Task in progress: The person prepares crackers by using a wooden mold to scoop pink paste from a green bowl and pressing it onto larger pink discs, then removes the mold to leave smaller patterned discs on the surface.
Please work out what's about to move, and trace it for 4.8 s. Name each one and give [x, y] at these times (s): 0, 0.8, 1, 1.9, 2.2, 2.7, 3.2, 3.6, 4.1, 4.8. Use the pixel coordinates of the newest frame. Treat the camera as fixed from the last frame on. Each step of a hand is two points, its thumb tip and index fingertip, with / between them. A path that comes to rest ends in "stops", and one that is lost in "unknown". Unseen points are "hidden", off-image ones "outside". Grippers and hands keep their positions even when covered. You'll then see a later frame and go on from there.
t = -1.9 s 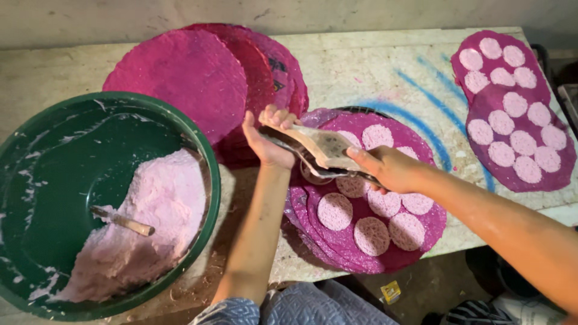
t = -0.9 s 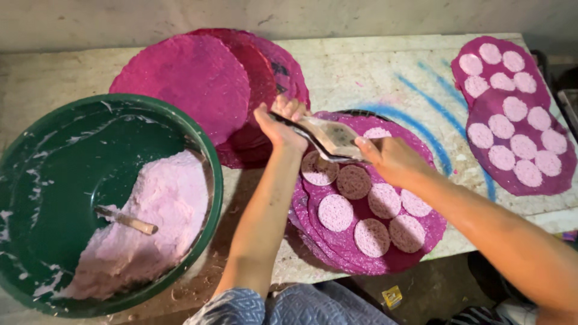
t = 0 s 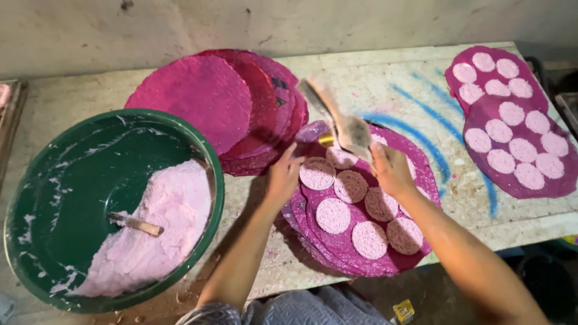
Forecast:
wooden lever press with brass nozzle: [348, 134] [437, 192] [442, 197] [446, 210] [447, 211] [442, 212] [445, 214] [424, 178] [235, 124] [227, 144]
thin white ring mold: [317, 173] [320, 175] [320, 174] [322, 176] [322, 177] [319, 176] [318, 175] [283, 170] [244, 234] [235, 241]
round magenta mat with ten crackers: [366, 190] [366, 190] [366, 190] [366, 190] [366, 190] [366, 190] [366, 190] [366, 190] [366, 190] [361, 203]
left hand: [298, 158]/[296, 143] [314, 183]/[312, 148] [324, 199]/[315, 147] [330, 187]/[338, 170] [328, 191]/[335, 177] [325, 191]/[334, 176] [324, 196]/[312, 149] [298, 195]/[263, 150] [256, 250]/[227, 214] [308, 216]/[299, 207]
right hand: [374, 144]/[371, 166] [456, 224]/[418, 224] [459, 229]/[421, 225] [461, 240]/[422, 232] [460, 241]/[421, 233] [458, 242]/[419, 233] [458, 244]/[421, 238] [437, 214]/[401, 219] [242, 153]/[258, 137] [420, 152]/[420, 147]

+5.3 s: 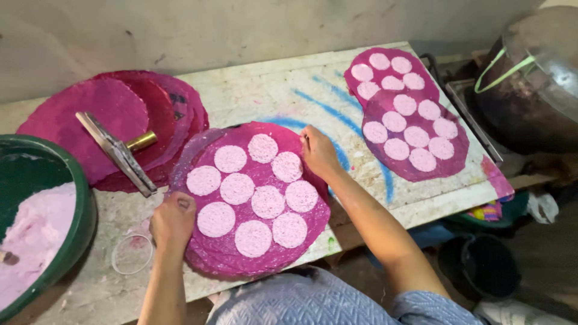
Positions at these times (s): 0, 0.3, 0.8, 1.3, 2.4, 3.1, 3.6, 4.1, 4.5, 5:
wooden lever press with brass nozzle: [118, 154] [118, 154] [118, 154] [118, 154] [118, 154] [123, 84] [104, 311] outside outside outside
thin white ring mold: [132, 254] [132, 254] [132, 254] [132, 254] [132, 254] [215, 189] [208, 197] stops
round magenta mat with ten crackers: [256, 192] [253, 193] [276, 188] [418, 178] [390, 154] stops
left hand: [192, 200]/[187, 202] [185, 202]/[176, 198] [215, 186]/[212, 184] [370, 141]/[369, 139] [116, 254]/[92, 248] [187, 188]/[182, 182] [145, 278]/[167, 252] outside outside outside
right hand: [302, 138]/[303, 136] [303, 138]/[305, 136] [332, 133]/[333, 132] [503, 169]/[505, 168] [143, 181]/[140, 160] [152, 125]/[161, 124] [125, 320]/[134, 265] outside outside outside

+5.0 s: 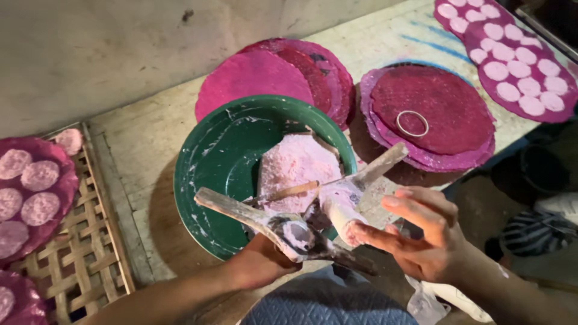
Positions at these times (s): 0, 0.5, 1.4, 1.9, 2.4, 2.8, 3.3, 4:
wooden lever press with brass nozzle: [307, 226] [301, 225] [204, 180] [213, 184] [214, 180] [262, 182] [254, 173] [249, 177]
wooden-handled spatula: [287, 192] [287, 192] [262, 195] [308, 222] [341, 234] [297, 178] [273, 183] [264, 186]
left hand: [299, 265]/[306, 237] [296, 261]/[300, 227] [231, 186]/[199, 166] [229, 180]/[203, 159] [229, 176]/[209, 150] [278, 197]/[269, 176] [261, 194]/[252, 154] [264, 190]/[251, 149]
right hand: [389, 220]/[358, 231] [386, 225]/[347, 235] [285, 207]/[266, 184] [323, 225]/[314, 223] [373, 239]/[356, 227] [323, 179]/[313, 174] [300, 188]/[297, 175] [281, 189]/[276, 179]

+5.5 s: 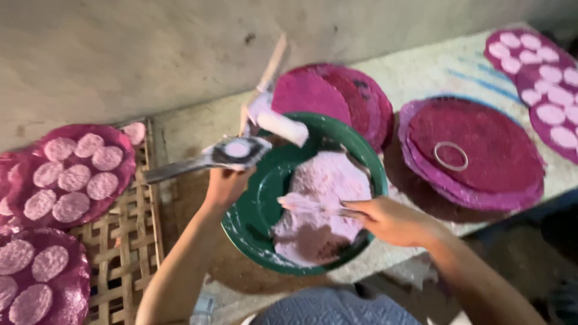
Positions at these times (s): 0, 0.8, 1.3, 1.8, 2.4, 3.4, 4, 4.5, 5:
wooden lever press with brass nozzle: [242, 144] [543, 213] outside [540, 117] [488, 122] [490, 118] [486, 115] outside outside
wooden-handled spatula: [332, 210] [319, 228] [311, 239] stops
left hand: [255, 163]/[251, 143] [496, 208]/[507, 211] outside [474, 104]/[476, 87] [409, 104]/[419, 100] [417, 93]/[429, 90] [419, 82]/[436, 76] [471, 157]/[469, 144] [467, 143]/[464, 144]
right hand: [354, 217]/[337, 203] outside outside outside/[550, 147] [518, 112]/[517, 149] [516, 114]/[524, 145] [520, 119]/[510, 144] outside outside

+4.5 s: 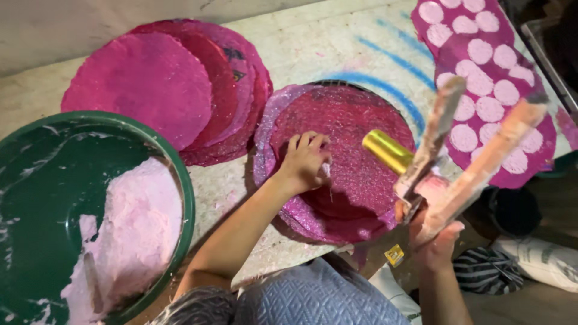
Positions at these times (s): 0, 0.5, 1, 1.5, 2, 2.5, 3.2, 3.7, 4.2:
wooden lever press with brass nozzle: [432, 185] [464, 212] [461, 210] [455, 200] [383, 156] [307, 103] [306, 101] [318, 100] [305, 96]
thin white ring mold: [312, 172] [315, 173] [314, 171] [312, 144] [307, 132] [304, 129] stops
left hand: [327, 179]/[327, 163] [323, 162]/[322, 161] [315, 195]/[309, 141] [318, 166]/[303, 117] [318, 117]/[305, 85] [222, 69]/[242, 72] [236, 65]/[249, 73] [245, 70]/[256, 77] [233, 51]/[253, 54]
right hand: [466, 233]/[428, 183] [490, 260]/[444, 222] [484, 260]/[442, 231] [477, 251]/[433, 215] [417, 189]/[383, 188] [336, 98]/[359, 135] [334, 98]/[342, 116] [344, 98]/[359, 123] [334, 98]/[338, 116]

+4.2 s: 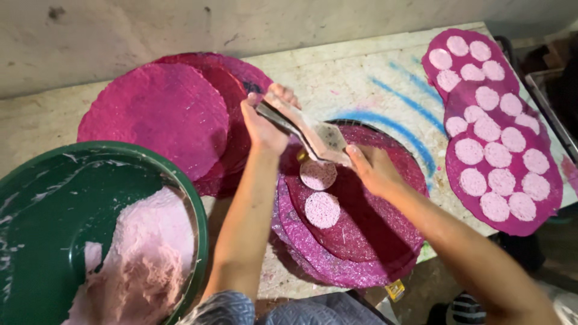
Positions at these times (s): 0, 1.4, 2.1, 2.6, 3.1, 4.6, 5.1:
wooden lever press with brass nozzle: [321, 141] [527, 265] outside outside outside outside outside
thin white ring mold: [318, 172] [351, 145] [337, 149] stops
wooden-handled spatula: [94, 302] [94, 302] [94, 302] [94, 302] [94, 302] outside outside
left hand: [255, 94]/[275, 99] [345, 171]/[351, 120] outside outside outside outside outside
right hand: [350, 145]/[351, 160] [537, 310]/[483, 282] outside outside [62, 284]/[69, 262] outside outside

